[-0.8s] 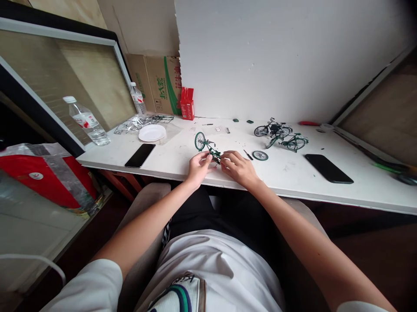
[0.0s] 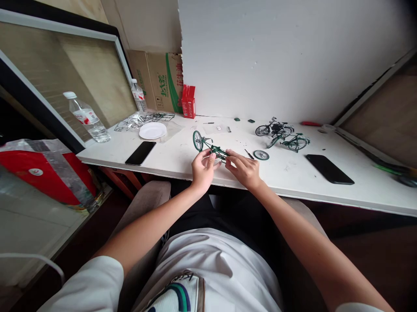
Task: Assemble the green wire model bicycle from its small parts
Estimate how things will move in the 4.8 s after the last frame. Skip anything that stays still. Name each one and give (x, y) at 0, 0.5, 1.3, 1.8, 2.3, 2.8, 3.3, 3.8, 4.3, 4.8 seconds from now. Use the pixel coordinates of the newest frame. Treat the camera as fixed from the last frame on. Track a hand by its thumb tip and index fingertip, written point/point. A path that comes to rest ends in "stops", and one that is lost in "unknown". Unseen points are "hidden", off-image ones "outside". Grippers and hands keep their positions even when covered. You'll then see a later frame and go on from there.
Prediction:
green model bicycle frame with front wheel: (210, 148) (211, 146) (210, 149) (209, 150) (204, 146) (216, 144) (216, 146) (210, 136) (213, 133) (216, 133)
small green spoked wheel: (261, 155) (261, 155) (261, 155) (261, 155) (261, 155) (261, 155) (261, 155) (261, 155) (261, 154) (259, 144)
left hand: (217, 151)/(213, 150) (217, 151)/(214, 150) (216, 151)/(212, 152) (221, 155)/(216, 155) (218, 147)/(212, 148) (231, 147)/(222, 148) (228, 148)/(221, 149) (222, 138)/(213, 139) (224, 136)/(217, 137) (227, 137)/(221, 137)
right hand: (228, 161)/(225, 160) (229, 160)/(225, 159) (228, 161)/(222, 154) (227, 159)/(223, 155) (220, 158)/(217, 160) (227, 154)/(225, 158) (226, 157)/(226, 162) (239, 155)/(244, 156) (260, 161)/(256, 153) (262, 144)/(257, 143)

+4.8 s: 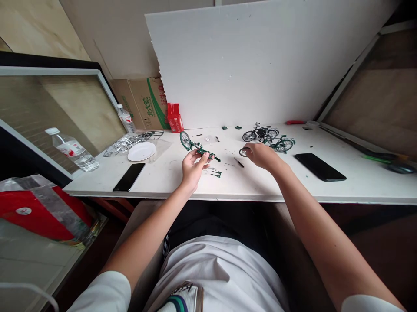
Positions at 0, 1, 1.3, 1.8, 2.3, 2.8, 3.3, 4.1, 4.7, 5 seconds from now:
small green spoked wheel: (245, 152) (222, 145) (219, 151) (217, 154) (217, 154) (216, 157) (214, 159) (216, 157) (215, 162) (216, 164)
left hand: (209, 152)/(204, 152) (210, 150)/(204, 148) (210, 150)/(203, 149) (209, 150)/(204, 150) (208, 153)/(204, 152) (211, 157)/(204, 153) (209, 157)/(204, 154) (213, 159)/(207, 155) (217, 166)/(214, 165) (216, 166)/(212, 165)
right hand: (247, 151)/(243, 150) (225, 153)/(221, 141) (221, 152)/(229, 161) (218, 155)/(222, 160) (219, 155)/(215, 148) (217, 160)/(210, 153) (216, 161)/(209, 153) (216, 159)/(210, 154) (217, 164)/(211, 157) (216, 166)/(210, 159)

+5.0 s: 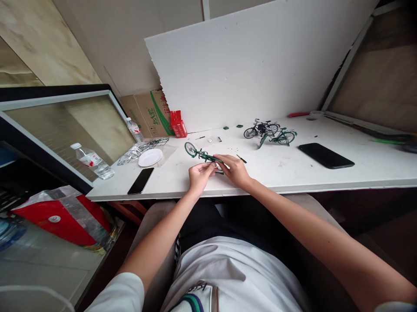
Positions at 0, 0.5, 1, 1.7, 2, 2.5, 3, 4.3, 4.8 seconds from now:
left hand: (217, 162)/(215, 163) (215, 166)/(209, 159) (205, 165)/(206, 164) (209, 168)/(211, 166) (207, 168)/(210, 165) (212, 169)/(211, 165) (212, 168)/(212, 165) (212, 169)/(206, 169) (211, 167)/(210, 168)
right hand: (218, 163)/(212, 157) (218, 162)/(213, 157) (218, 165)/(210, 160) (218, 165)/(211, 161) (217, 165)/(209, 161) (216, 166)/(209, 161) (217, 166)/(210, 161) (215, 165)/(216, 171) (215, 165)/(216, 171)

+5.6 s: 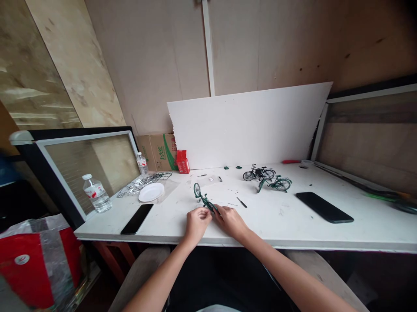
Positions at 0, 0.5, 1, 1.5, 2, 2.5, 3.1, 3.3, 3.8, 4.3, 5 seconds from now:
right hand: (215, 211)/(214, 213) (215, 210)/(215, 214) (214, 209)/(215, 211) (214, 210)/(212, 207) (215, 209)/(211, 204) (215, 209)/(212, 206) (215, 210)/(211, 203) stops

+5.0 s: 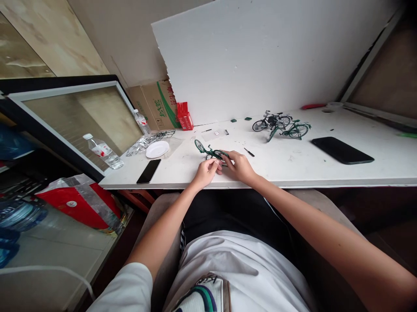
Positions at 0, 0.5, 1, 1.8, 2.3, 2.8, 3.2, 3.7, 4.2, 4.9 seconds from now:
green model bicycle frame with front wheel: (209, 152) (207, 153) (207, 154) (205, 151) (207, 147) (218, 150) (218, 147) (216, 148) (214, 147) (206, 148)
left hand: (221, 160)/(222, 165) (221, 161)/(222, 166) (221, 160)/(222, 166) (217, 159)/(218, 164) (218, 158)/(218, 162) (214, 156)/(217, 159) (219, 162)/(219, 158) (219, 161)/(218, 159) (219, 162)/(218, 159) (216, 160)/(214, 158)
right hand: (223, 157)/(218, 152) (222, 157)/(217, 154) (222, 156)/(219, 160) (224, 162)/(214, 151) (222, 164)/(214, 148) (226, 167)/(214, 149) (228, 171)/(221, 142) (228, 171)/(215, 147) (232, 167)/(221, 145) (247, 153)/(239, 144)

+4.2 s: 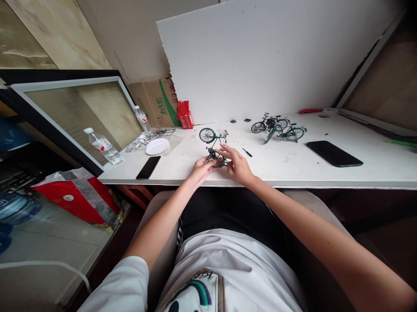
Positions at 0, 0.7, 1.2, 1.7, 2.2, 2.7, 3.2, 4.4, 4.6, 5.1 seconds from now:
small green spoked wheel: (218, 159) (213, 157) (209, 156) (206, 157) (212, 157) stops
small black screwdriver: (248, 153) (248, 153) (244, 153) (242, 152) (239, 153) (227, 158) (230, 157) (232, 157) stops
left hand: (218, 160)/(217, 157) (215, 158)/(214, 156) (208, 158)/(210, 156) (202, 158)/(210, 152) (212, 159)/(213, 156) (216, 161)/(217, 157) stops
right hand: (231, 165)/(220, 144) (245, 152)/(238, 144) (245, 152)/(242, 153) (243, 152)/(241, 153) (234, 148)/(235, 145) (222, 158)/(221, 158) (223, 159)/(220, 159) (220, 162)/(223, 154) (219, 162)/(221, 157) (220, 160)/(220, 157)

